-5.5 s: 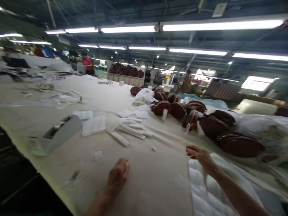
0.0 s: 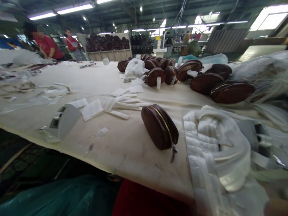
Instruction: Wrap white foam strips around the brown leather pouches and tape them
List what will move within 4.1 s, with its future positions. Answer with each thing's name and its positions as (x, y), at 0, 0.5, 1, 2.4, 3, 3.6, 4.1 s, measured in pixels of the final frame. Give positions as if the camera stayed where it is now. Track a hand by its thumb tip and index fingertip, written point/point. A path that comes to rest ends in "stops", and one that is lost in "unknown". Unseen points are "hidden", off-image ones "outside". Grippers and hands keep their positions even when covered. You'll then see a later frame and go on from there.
brown leather pouch: (159, 127) (154, 129) (151, 129) (153, 144) (155, 148) (151, 144) (155, 148)
narrow folded white foam strip: (118, 115) (118, 115) (118, 115) (118, 115) (118, 115) (113, 114) (139, 110)

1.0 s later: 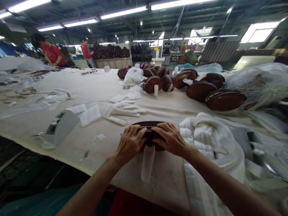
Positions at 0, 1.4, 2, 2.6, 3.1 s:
brown leather pouch: (148, 136) (150, 151) (152, 155) (147, 151) (151, 155)
narrow folded white foam strip: (116, 121) (116, 121) (116, 121) (111, 120) (134, 117)
left hand: (146, 138)/(147, 129) (142, 143)/(141, 136) (147, 147)/(150, 137) (146, 141)/(148, 136) (143, 149)/(142, 144)
right hand: (154, 139)/(152, 130) (148, 144)/(154, 141) (151, 131)/(150, 131) (124, 125)/(122, 128) (157, 124)/(150, 118)

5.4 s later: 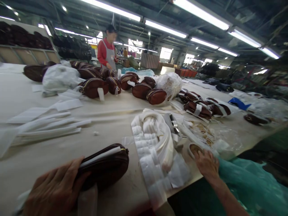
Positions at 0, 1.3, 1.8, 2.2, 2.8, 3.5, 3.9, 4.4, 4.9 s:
brown leather pouch: hidden (90, 174) (70, 174) (79, 191) (79, 191) (71, 187) (101, 170) (102, 171) (101, 175)
narrow folded white foam strip: hidden (95, 159) (72, 140) (87, 149) (89, 148) hidden hidden hidden hidden
thin white foam wrapping strip: hidden hidden hidden (120, 135) (125, 139) hidden hidden hidden hidden
right hand: (196, 150)/(197, 151) (130, 139)/(127, 140) (117, 157)/(115, 156) (125, 135)/(124, 124) (127, 136)/(124, 133) (114, 184)/(111, 170) (113, 193)/(105, 185) unknown

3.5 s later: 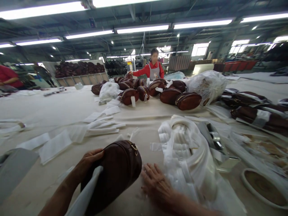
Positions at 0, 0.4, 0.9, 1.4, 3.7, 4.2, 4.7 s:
brown leather pouch: (112, 176) (132, 169) (133, 170) (132, 173) (132, 178) (130, 179) (127, 178)
thin white foam wrapping strip: hidden hidden hidden hidden (127, 154) (127, 160) (126, 163)
left hand: (108, 152)/(112, 152) (134, 148)/(129, 151) (136, 150)/(130, 155) (133, 153)/(127, 159) (130, 158)/(129, 158) (120, 163)/(122, 155) (126, 189)/(134, 179)
right hand: (142, 186)/(140, 172) (141, 195)/(135, 184) unknown

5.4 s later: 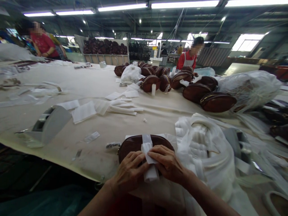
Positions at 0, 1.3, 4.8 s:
left hand: (145, 168)/(152, 164) (143, 173)/(151, 172) unknown
right hand: (153, 162)/(146, 156) (158, 173)/(150, 167) unknown

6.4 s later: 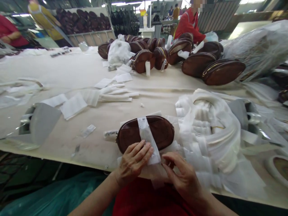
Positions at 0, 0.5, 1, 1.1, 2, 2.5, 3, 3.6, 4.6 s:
left hand: (145, 157)/(153, 150) (146, 159)/(151, 154) (145, 159)/(150, 156) (146, 161)/(151, 155) (151, 154)/(155, 150) (151, 155)/(155, 150) (150, 156)/(155, 151) (151, 159)/(156, 153) (151, 159)/(156, 155)
right hand: (164, 164)/(159, 160) (164, 166)/(150, 155) (154, 157)/(151, 155) (154, 157)/(152, 155) (166, 177)/(154, 172) (159, 178)/(154, 175) (157, 171)/(154, 172) (161, 174)/(152, 173) (165, 175)/(157, 176)

